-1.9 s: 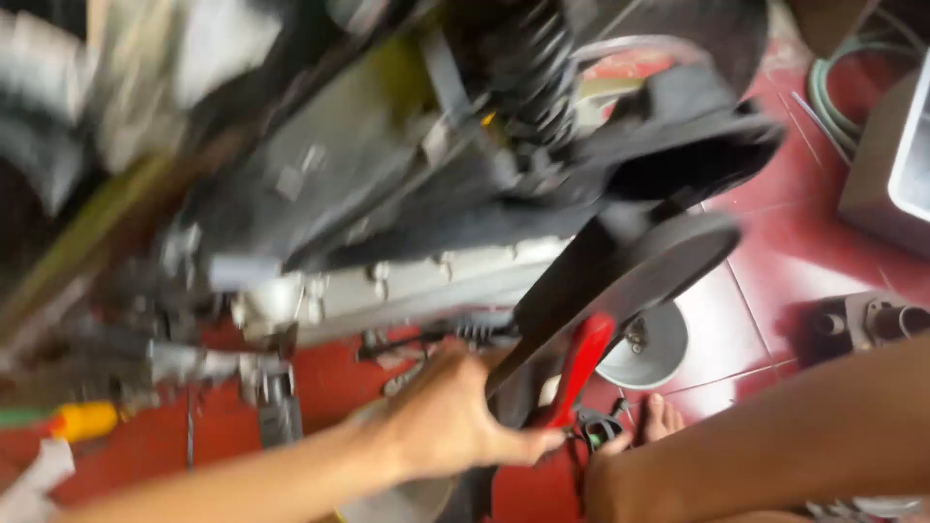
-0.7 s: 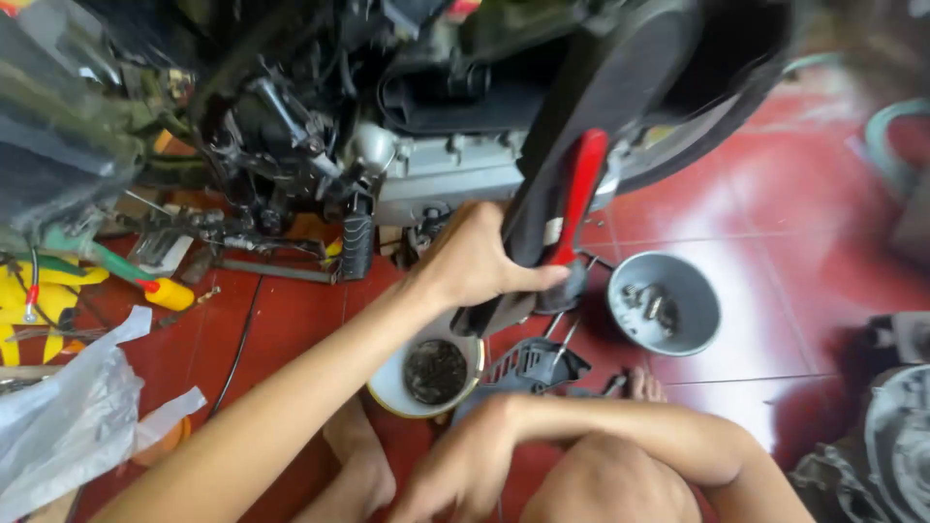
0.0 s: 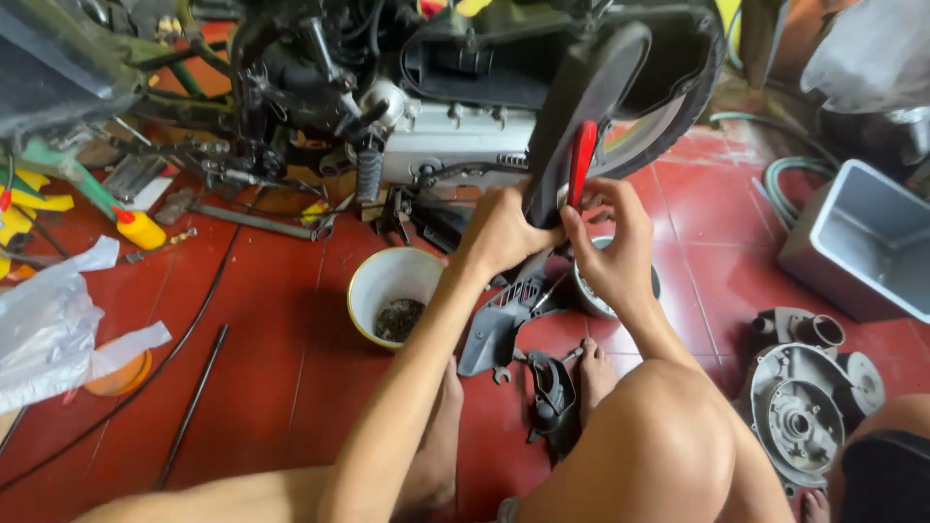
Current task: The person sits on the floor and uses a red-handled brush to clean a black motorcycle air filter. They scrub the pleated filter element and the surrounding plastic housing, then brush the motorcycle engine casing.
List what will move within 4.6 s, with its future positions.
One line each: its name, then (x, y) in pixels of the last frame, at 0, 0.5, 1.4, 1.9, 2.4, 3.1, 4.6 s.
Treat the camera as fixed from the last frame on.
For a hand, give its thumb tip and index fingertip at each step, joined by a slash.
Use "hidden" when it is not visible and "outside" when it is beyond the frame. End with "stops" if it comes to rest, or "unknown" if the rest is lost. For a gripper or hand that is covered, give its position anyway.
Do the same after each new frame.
black motorcycle air filter: (574, 138) (598, 202) (477, 197) (453, 274) (383, 295) (422, 305) (438, 264)
red-handled brush: (578, 182) (676, 253) (659, 310) (622, 259) (528, 293) (548, 292) (568, 224)
white bucket with yellow rim: (398, 298) (398, 298) (398, 298) (398, 298) (398, 298) (447, 316) (448, 288)
left hand: (579, 228)/(548, 212) (600, 278)/(563, 255) (514, 246)/(475, 273) (479, 289)/(453, 270) (368, 321)/(372, 320) (397, 336)/(402, 335) (479, 297)/(460, 232)
right hand: (565, 207)/(581, 190) (641, 264)/(655, 248) (655, 305)/(658, 294) (621, 259)/(636, 223) (508, 289)/(525, 266) (531, 281)/(552, 263) (540, 230)/(540, 223)

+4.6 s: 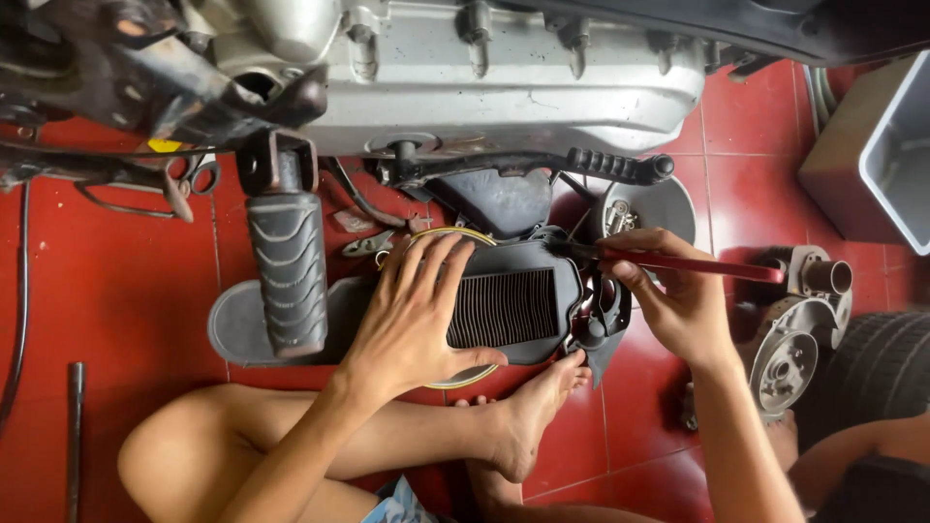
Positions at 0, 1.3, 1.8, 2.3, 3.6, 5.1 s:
red-handled brush: (668, 263) (651, 257) (633, 285) (647, 293) (594, 301) (574, 306)
left hand: (507, 360)/(468, 244) (506, 349)/(463, 256) (506, 347)/(468, 250) (502, 366)/(481, 248) (450, 369)/(471, 264) (455, 372)/(457, 257)
right hand: (616, 265)/(611, 242) (613, 252)/(613, 250) (593, 289)/(592, 289) (608, 288)/(608, 277) (562, 300)/(552, 286) (537, 304)/(527, 288)

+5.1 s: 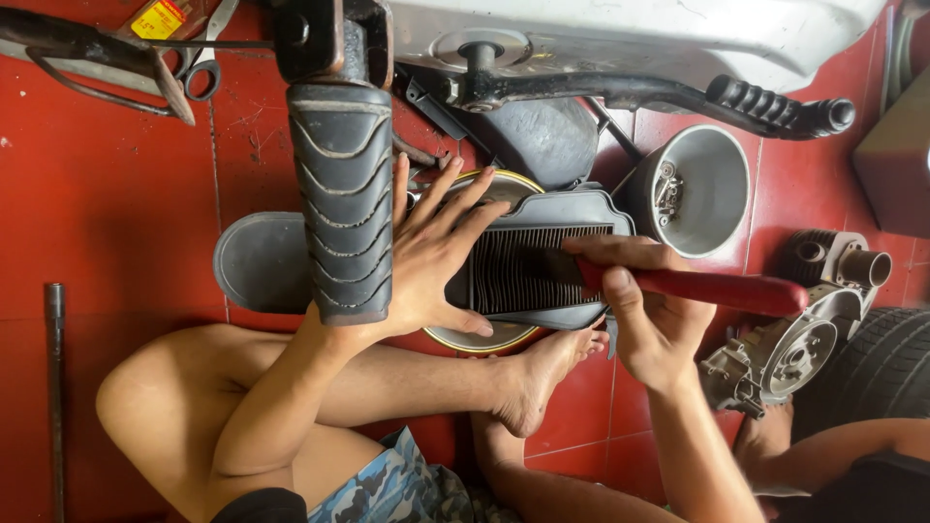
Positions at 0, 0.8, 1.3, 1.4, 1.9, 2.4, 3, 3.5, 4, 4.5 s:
red-handled brush: (661, 282) (656, 269) (646, 289) (652, 291) (604, 291) (613, 279) (682, 264) (725, 252) (741, 286) (645, 342)
left hand: (488, 336)/(506, 208) (488, 338)/(508, 205) (488, 338)/(507, 204) (489, 341)/(508, 205) (488, 341)/(505, 196) (489, 346)/(503, 193) (492, 353)/(505, 201) (483, 349)/(509, 198) (488, 342)/(514, 195) (491, 342)/(518, 193)
right hand: (616, 275)/(600, 254) (602, 266)/(601, 245) (576, 286)/(576, 265) (590, 305)/(575, 301) (549, 314)/(545, 304) (556, 296)/(562, 286) (629, 272)/(633, 265) (670, 254)/(670, 243) (716, 247)/(678, 242) (607, 295)/(605, 291)

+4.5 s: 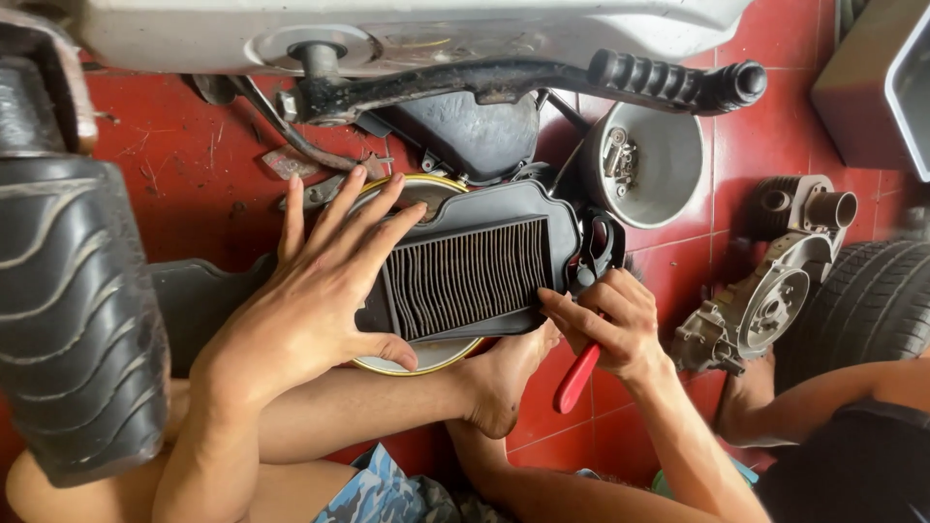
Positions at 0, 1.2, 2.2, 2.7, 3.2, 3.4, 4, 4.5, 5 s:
red-handled brush: (593, 346) (568, 335) (570, 337) (566, 334) (566, 334) (570, 334) (564, 342) (570, 338) (552, 360)
right hand: (549, 298)/(545, 295) (536, 303)/(555, 303) (542, 298)/(538, 298) (544, 296)/(535, 298) (543, 295)/(549, 302) (532, 301)/(536, 279) (538, 305)/(537, 294) (542, 305)/(538, 296) (511, 323)/(508, 297)

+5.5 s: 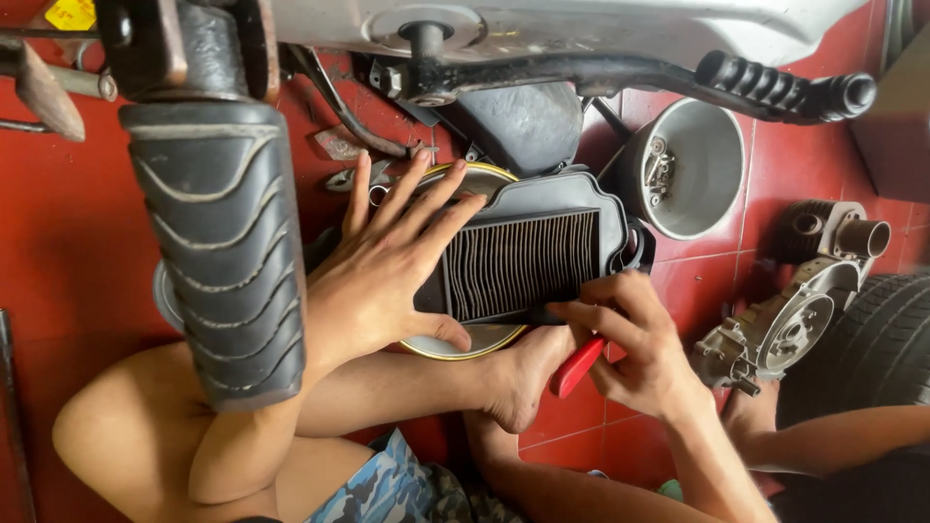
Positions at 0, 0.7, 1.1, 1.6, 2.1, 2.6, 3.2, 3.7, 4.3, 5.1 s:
black motorcycle air filter: (433, 272) (429, 270) (429, 268) (440, 282) (429, 268) (439, 279) (433, 278) (464, 276) (461, 261) (469, 267)
red-handled brush: (593, 346) (640, 297) (632, 305) (672, 311) (700, 301) (847, 242) (692, 179) (663, 176) (736, 186) (752, 211)
left hand: (469, 351)/(482, 198) (471, 348)/(483, 192) (476, 338)/(486, 189) (501, 351)/(489, 219) (499, 261)/(485, 211) (494, 261)/(482, 218) (480, 257)/(477, 215) (547, 219)/(500, 162) (508, 200)/(488, 163) (546, 211)/(499, 167)
right hand: (580, 332)/(557, 306) (589, 302)/(597, 277) (585, 296)/(587, 287) (642, 295)/(638, 289) (656, 309)/(647, 276) (795, 266)/(791, 228) (677, 181)/(674, 161) (635, 177)/(639, 159) (709, 177)/(716, 165) (726, 197)/(729, 195)

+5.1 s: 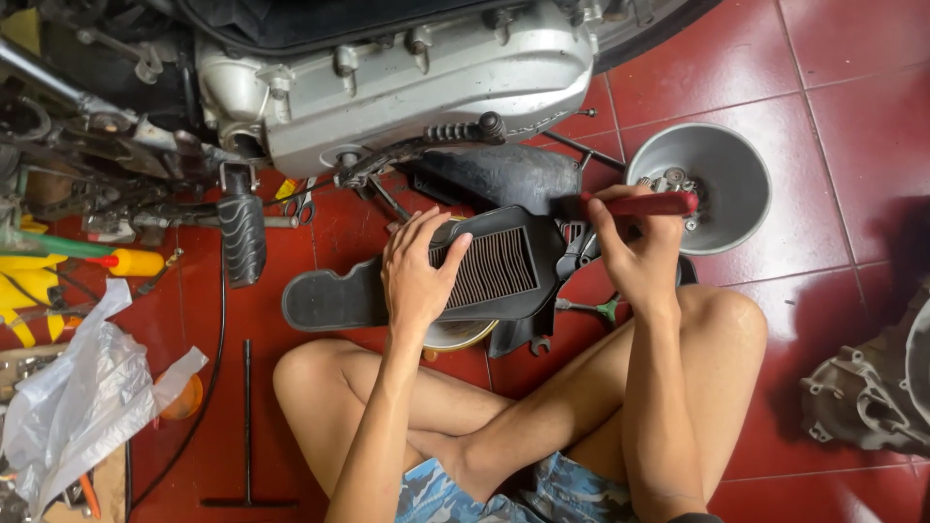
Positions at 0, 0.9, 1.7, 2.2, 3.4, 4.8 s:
red-handled brush: (625, 205) (553, 261) (564, 260) (584, 254) (490, 309) (629, 224)
left hand: (468, 236)/(448, 217) (456, 212)/(437, 207) (459, 212)/(443, 199) (453, 212)/(445, 205) stops
right hand: (596, 199)/(597, 197) (514, 273)/(514, 269) (542, 264)/(536, 255) (564, 258)/(559, 250) (472, 316)/(468, 311) (598, 225)/(595, 218)

